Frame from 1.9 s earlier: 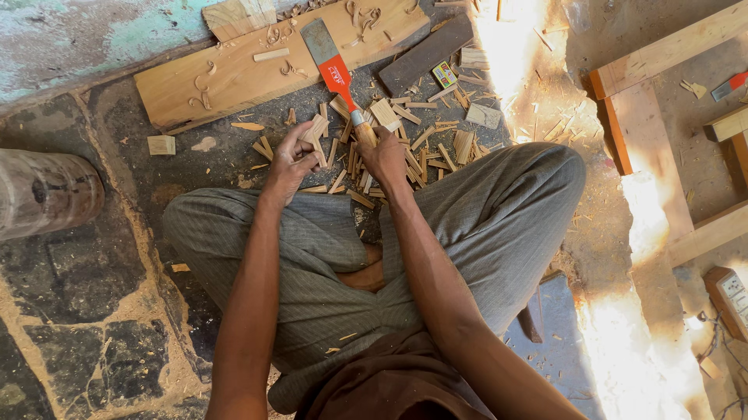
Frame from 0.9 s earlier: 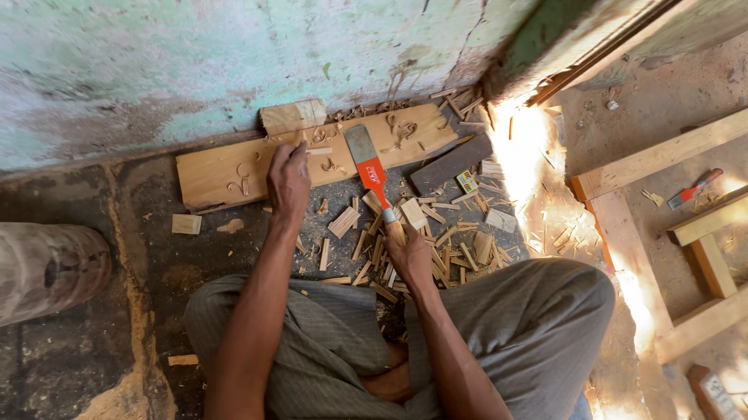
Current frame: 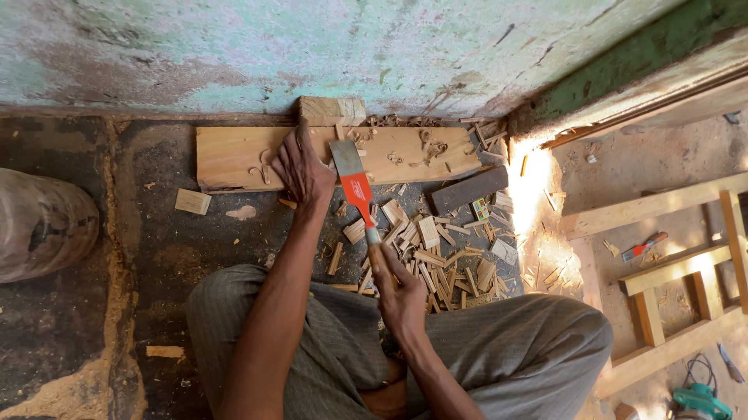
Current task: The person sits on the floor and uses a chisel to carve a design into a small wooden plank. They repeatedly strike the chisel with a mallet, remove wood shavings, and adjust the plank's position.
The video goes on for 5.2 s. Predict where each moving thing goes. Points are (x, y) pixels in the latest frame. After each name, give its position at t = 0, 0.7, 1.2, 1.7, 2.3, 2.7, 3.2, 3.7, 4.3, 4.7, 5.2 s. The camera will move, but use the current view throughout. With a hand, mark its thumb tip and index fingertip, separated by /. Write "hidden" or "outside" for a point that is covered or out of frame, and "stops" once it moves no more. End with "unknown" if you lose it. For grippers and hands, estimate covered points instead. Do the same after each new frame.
wide chisel with red blade and wooden handle: (367, 218) (363, 201) (364, 208) (365, 208) (360, 208) (359, 201) (386, 202) (388, 220) (381, 220) (364, 207) (361, 217)
left hand: (329, 162)/(302, 120) (332, 162)/(300, 120) (335, 158)/(295, 117) (331, 158)/(295, 117) (317, 157)/(294, 115) (319, 158)/(295, 117) (341, 158)/(303, 118) (331, 154)/(340, 140) (336, 158)/(338, 141) (331, 159)/(301, 120) (329, 156)/(290, 121)
right hand: (378, 269)/(384, 247) (374, 242)/(380, 223) (375, 252)/(377, 236) (373, 248)/(382, 232) (370, 254)/(374, 235) (364, 239)/(370, 222) (382, 256)/(396, 226) (378, 276)/(396, 244) (380, 278)/(394, 248) (372, 261)/(380, 240) (368, 261)/(372, 244)

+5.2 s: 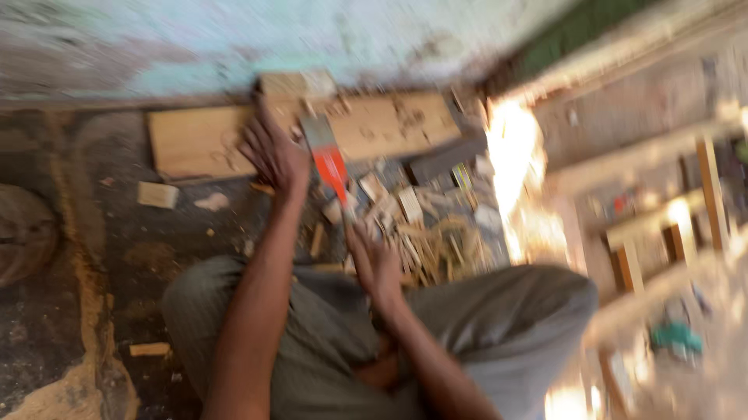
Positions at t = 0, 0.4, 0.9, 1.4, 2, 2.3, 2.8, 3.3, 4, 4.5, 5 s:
wide chisel with red blade and wooden handle: (341, 195) (347, 203) (344, 194) (344, 203) (340, 176) (370, 192) (375, 188) (363, 190) (343, 185) (357, 200) (352, 198)
left hand: (303, 134)/(256, 99) (305, 134)/(250, 96) (301, 131)/(245, 97) (295, 135)/(245, 96) (299, 136)/(253, 96) (308, 132)/(305, 103) (309, 135)/(304, 115) (315, 134)/(303, 114) (306, 132)/(275, 97) (315, 135)/(279, 99) (307, 134)/(268, 94)
right hand: (352, 239)/(355, 222) (357, 248)/(358, 230) (354, 238)/(358, 221) (350, 233)/(351, 214) (349, 225)/(354, 198) (362, 251)/(386, 212) (372, 248)/(390, 215) (365, 251)/(381, 217) (358, 235)/(362, 213) (372, 250)/(374, 230) (366, 243)/(365, 228)

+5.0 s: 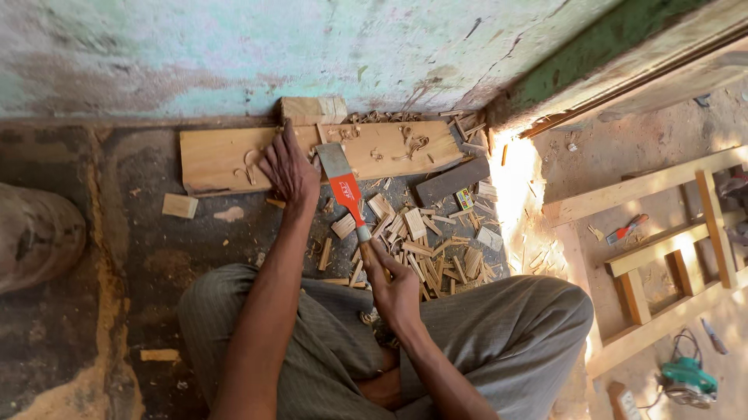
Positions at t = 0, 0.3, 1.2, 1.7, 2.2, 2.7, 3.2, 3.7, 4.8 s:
wide chisel with red blade and wooden handle: (358, 217) (356, 219) (371, 203) (370, 205) (366, 204) (355, 219) (343, 199) (358, 221) (348, 203)
left hand: (317, 157)/(284, 120) (307, 164)/(284, 125) (327, 157)/(319, 139) (324, 155)/(319, 139) (323, 158)/(318, 139) (306, 157)/(289, 119) (299, 160)/(285, 121) (311, 160)/(281, 118) (298, 162)/(278, 119)
right hand: (370, 261)/(370, 247) (367, 262)/(368, 245) (376, 246)/(383, 227) (371, 249)/(381, 229) (369, 253)/(379, 230) (367, 266)/(367, 256) (350, 237)/(355, 218) (374, 267)/(377, 250) (358, 242)/(361, 229)

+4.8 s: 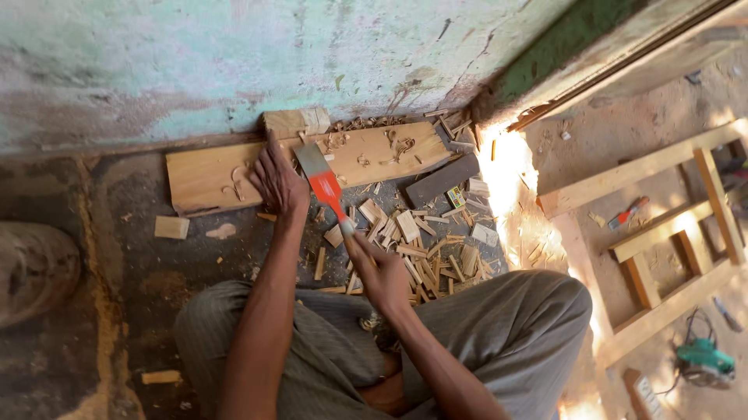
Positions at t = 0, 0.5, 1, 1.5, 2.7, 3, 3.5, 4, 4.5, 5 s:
wide chisel with red blade and wooden handle: (339, 211) (373, 217) (363, 220) (359, 211) (337, 203) (334, 202) (372, 209) (339, 213) (339, 223) (339, 223)
left hand: (289, 174)/(265, 134) (312, 165)/(308, 149) (309, 166)/(297, 143) (312, 166)/(277, 132) (295, 171)/(262, 132) (291, 169)/(266, 128) (308, 165)/(304, 146) (299, 168)/(283, 137) (285, 170)/(270, 136) (286, 165)/(260, 130)
right hand: (352, 249)/(355, 236) (380, 261)/(387, 241) (372, 269)/(374, 248) (371, 260)/(374, 239) (353, 247)/(356, 233) (350, 247)/(352, 229) (378, 252)/(384, 232) (355, 261)/(356, 240) (355, 259)/(354, 245) (355, 260)/(354, 252)

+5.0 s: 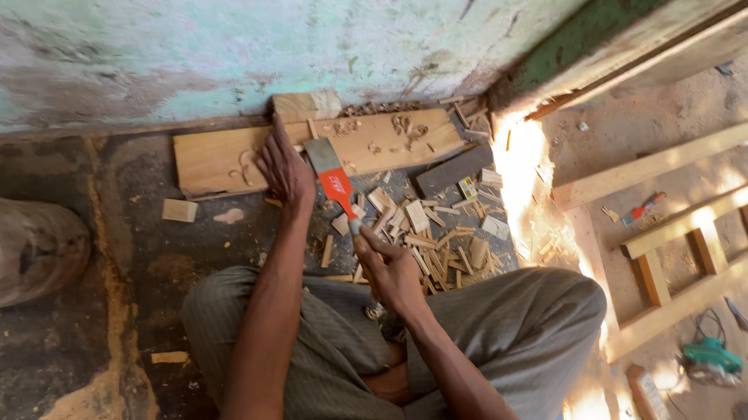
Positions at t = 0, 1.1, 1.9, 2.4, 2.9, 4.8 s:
wide chisel with red blade and wooden handle: (348, 210) (349, 193) (380, 205) (376, 212) (380, 199) (389, 196)
small thin wooden peg: (313, 128) hidden (330, 163) hidden hidden hidden
left hand: (296, 150)/(270, 113) (303, 151)/(282, 114) (336, 166)/(338, 168) (391, 140)/(389, 136) (285, 224)/(288, 220) outside
right hand: (363, 249)/(362, 240) (357, 225)/(356, 205) (351, 236)/(366, 219) (330, 228)/(346, 209) (330, 225)/(341, 214) (364, 218)/(365, 218)

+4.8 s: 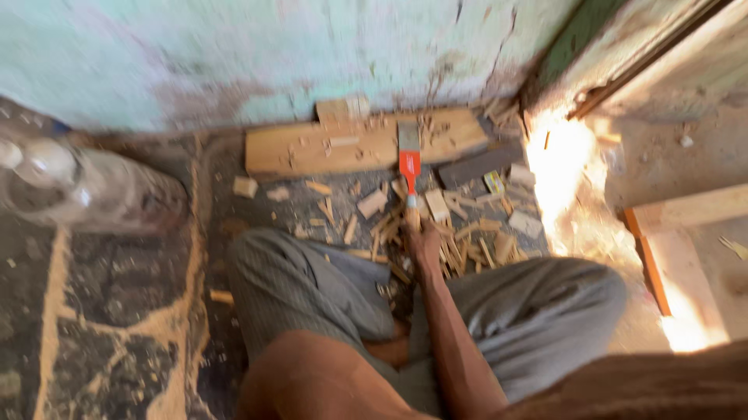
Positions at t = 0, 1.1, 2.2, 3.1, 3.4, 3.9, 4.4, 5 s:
wide chisel with red blade and wooden handle: (411, 186) (424, 182) (429, 183) (423, 185) stops
small thin wooden peg: hidden hidden hidden (397, 225) (362, 207) (364, 205) (362, 194) (364, 192)
left hand: outside (383, 266)/(387, 262) (417, 273)/(412, 235) (393, 229)/(392, 220) (359, 205)/(361, 199) (364, 198)/(367, 193) (367, 195)/(367, 188) (368, 197)/(363, 178)
right hand: (405, 220)/(408, 221) (429, 217)/(435, 215) (427, 221)/(436, 218) (420, 225)/(425, 223) (448, 212)/(447, 201) (513, 230)/(500, 189) (538, 235)/(517, 204) (534, 233)/(507, 212)

